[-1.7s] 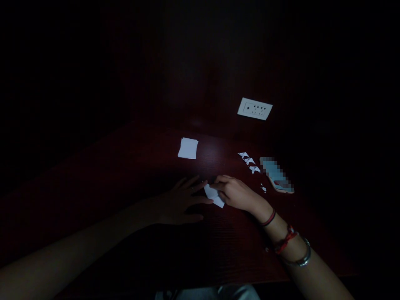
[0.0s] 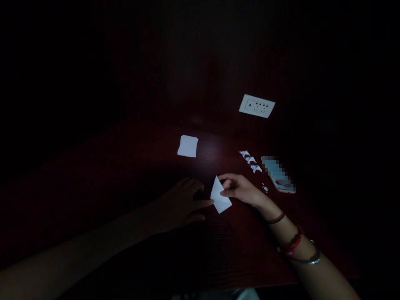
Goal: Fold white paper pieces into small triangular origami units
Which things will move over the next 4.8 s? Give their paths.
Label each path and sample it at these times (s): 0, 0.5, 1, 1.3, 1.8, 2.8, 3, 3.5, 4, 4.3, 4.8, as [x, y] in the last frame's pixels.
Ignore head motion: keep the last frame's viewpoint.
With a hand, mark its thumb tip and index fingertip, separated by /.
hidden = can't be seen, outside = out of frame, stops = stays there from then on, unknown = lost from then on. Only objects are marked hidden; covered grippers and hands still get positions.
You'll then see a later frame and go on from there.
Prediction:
small folded white paper: [219, 196] [218, 189] [216, 187] [211, 186] [218, 192] [216, 200] stops
left hand: [204, 217]/[214, 204] [205, 194]/[207, 191] [201, 196]/[208, 199] [197, 193]/[204, 195] [201, 193]/[201, 196] [203, 207]/[213, 198] [203, 206]/[213, 198] [203, 206]/[213, 199] [207, 216]/[215, 200] stops
right hand: [221, 194]/[218, 184] [222, 190]/[219, 189] [224, 187]/[218, 189] [226, 194]/[222, 192] [228, 185]/[230, 187] [224, 200]/[218, 203] [225, 202]/[219, 206] [227, 204]/[220, 210] [236, 213]/[218, 210] [238, 213]/[221, 214] [237, 215]/[220, 215]

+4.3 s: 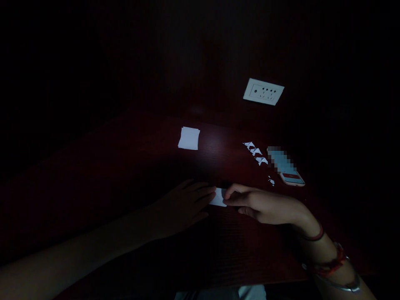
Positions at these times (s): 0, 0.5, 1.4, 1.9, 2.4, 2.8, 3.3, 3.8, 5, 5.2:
small folded white paper: [219, 197] [217, 198] [218, 198] [219, 198] [218, 197] [219, 205] [215, 190] [208, 190] [213, 188] [212, 185]
left hand: [210, 214]/[219, 198] [207, 215]/[217, 197] [208, 215]/[217, 198] [208, 214]/[217, 198] [207, 215]/[217, 199] [211, 196]/[211, 185] [209, 186]/[214, 187] [200, 184]/[203, 188] [207, 180]/[208, 185] [205, 178]/[206, 181]
right hand: [244, 212]/[225, 213] [243, 214]/[223, 215] [229, 200]/[221, 201] [226, 200]/[215, 192] [232, 191]/[224, 189] [222, 194]/[219, 195] [221, 187]/[218, 191] [239, 181]/[236, 181] [221, 192]/[222, 187] [223, 189]/[222, 189]

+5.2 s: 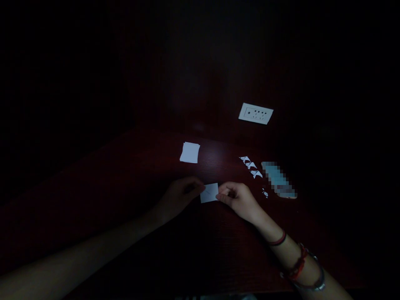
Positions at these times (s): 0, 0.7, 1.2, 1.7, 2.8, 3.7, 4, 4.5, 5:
small folded white paper: [209, 193] [212, 196] [209, 197] [194, 185] [202, 190] [209, 200] [209, 201] [206, 198] [211, 197]
left hand: [204, 186]/[205, 189] [204, 193]/[207, 195] [205, 192]/[206, 196] [192, 178]/[191, 185] [199, 183]/[200, 189] [205, 193]/[203, 198] [206, 193]/[208, 197] [203, 191]/[205, 196] [205, 194]/[211, 194]
right hand: [219, 196]/[218, 196] [218, 193]/[216, 195] [214, 193]/[211, 196] [228, 190]/[226, 192] [231, 188]/[229, 191] [217, 196]/[215, 197] [217, 196]/[214, 199] [225, 194]/[225, 198] [216, 197]/[212, 197]

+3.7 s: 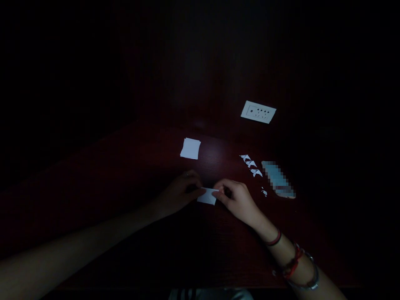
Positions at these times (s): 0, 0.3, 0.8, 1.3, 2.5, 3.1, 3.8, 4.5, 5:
left hand: [205, 189]/[202, 194] [205, 189]/[207, 193] [202, 186]/[205, 192] [204, 190]/[210, 191] [204, 190]/[209, 193] [203, 190]/[204, 194] [202, 192]/[206, 194] [200, 188]/[202, 189] [203, 189]/[207, 189]
right hand: [216, 193]/[215, 194] [216, 192]/[213, 195] [225, 191]/[224, 195] [215, 194]/[212, 194] [217, 193]/[214, 195] [215, 191]/[213, 192] [211, 195]/[207, 195] [222, 184]/[220, 187] [216, 190]/[212, 191]

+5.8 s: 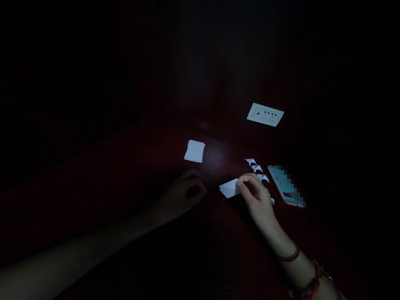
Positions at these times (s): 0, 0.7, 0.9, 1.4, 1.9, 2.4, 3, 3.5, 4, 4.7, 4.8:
small folded white paper: [229, 188] [224, 205] [220, 202] [217, 202] [214, 200] [212, 200] [210, 203] [213, 200] [215, 198] [218, 202] [215, 203]
left hand: [204, 192]/[206, 195] [209, 209]/[217, 198] [211, 209]/[221, 199] [208, 208]/[216, 200] [208, 204]/[218, 188] [197, 202]/[204, 202] [200, 194]/[209, 184] [198, 197]/[204, 193] [204, 199]/[210, 184] [207, 194]/[207, 171] [208, 195]/[206, 171]
right hand: [240, 182]/[238, 187] [229, 219]/[223, 200] [226, 211]/[220, 202] [229, 202]/[225, 198] [225, 203]/[217, 192] [227, 202]/[223, 200] [230, 210]/[221, 212] [225, 212]/[216, 197] [222, 217]/[217, 201] [221, 189]/[219, 189] [222, 187]/[222, 190]

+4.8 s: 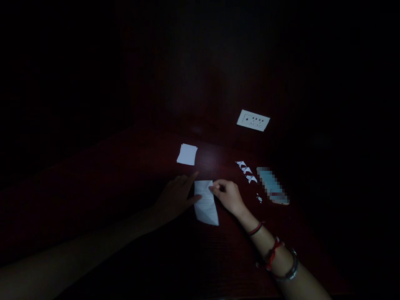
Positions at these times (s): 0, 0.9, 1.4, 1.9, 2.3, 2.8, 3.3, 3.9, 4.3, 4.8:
small folded white paper: [206, 203] [203, 206] [204, 207] [205, 207] [208, 205] [210, 208] [203, 206] [192, 210] [193, 211] [185, 207]
left hand: [200, 195]/[198, 173] [199, 196]/[205, 173] [199, 196]/[206, 174] [201, 197]/[206, 173] [200, 196]/[206, 186] [200, 198]/[207, 196] [203, 196]/[205, 178] [200, 195]/[203, 194] [203, 194]/[205, 195] [195, 189]/[196, 193]
right hand: [212, 187]/[212, 190] [211, 195]/[211, 175] [210, 196]/[208, 175] [210, 197]/[209, 174] [213, 197]/[208, 182] [211, 194]/[210, 183] [221, 187]/[216, 189] [212, 199]/[206, 192] [210, 196]/[207, 197] [232, 188]/[230, 191]

